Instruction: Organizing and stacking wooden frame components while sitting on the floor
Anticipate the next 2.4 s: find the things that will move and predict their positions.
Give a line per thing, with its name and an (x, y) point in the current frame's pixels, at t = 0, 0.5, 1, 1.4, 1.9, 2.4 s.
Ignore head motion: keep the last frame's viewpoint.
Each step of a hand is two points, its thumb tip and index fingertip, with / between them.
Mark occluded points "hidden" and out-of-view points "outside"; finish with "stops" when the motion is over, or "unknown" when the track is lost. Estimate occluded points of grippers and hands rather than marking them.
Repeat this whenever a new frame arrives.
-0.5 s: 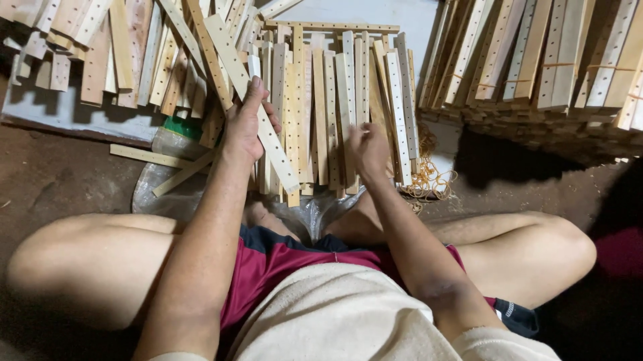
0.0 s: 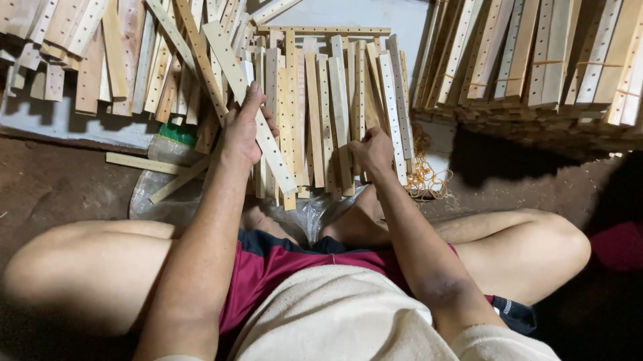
bunch of pale perforated wooden slats: (250, 108) (258, 107) (263, 108) (257, 106) (252, 109) (260, 109)
pale wooden slat with holes: (360, 108) (323, 91) (274, 114) (269, 113) (263, 112) (270, 113)
white wooden slat with holes: (393, 118) (393, 118) (393, 118) (371, 117) (324, 131) (324, 131)
tan wooden slat: (382, 106) (382, 106) (382, 106) (382, 106) (387, 105) (365, 106)
left hand: (257, 85)/(263, 102) (263, 84)/(272, 99) (272, 94)/(275, 112) (264, 89)/(266, 102) (260, 90)/(260, 103) (269, 89)/(270, 105)
right hand: (352, 146)/(363, 140) (323, 132)/(327, 125) (308, 135)/(306, 140) (364, 130)/(367, 128) (390, 124)/(391, 126) (360, 127)/(360, 126)

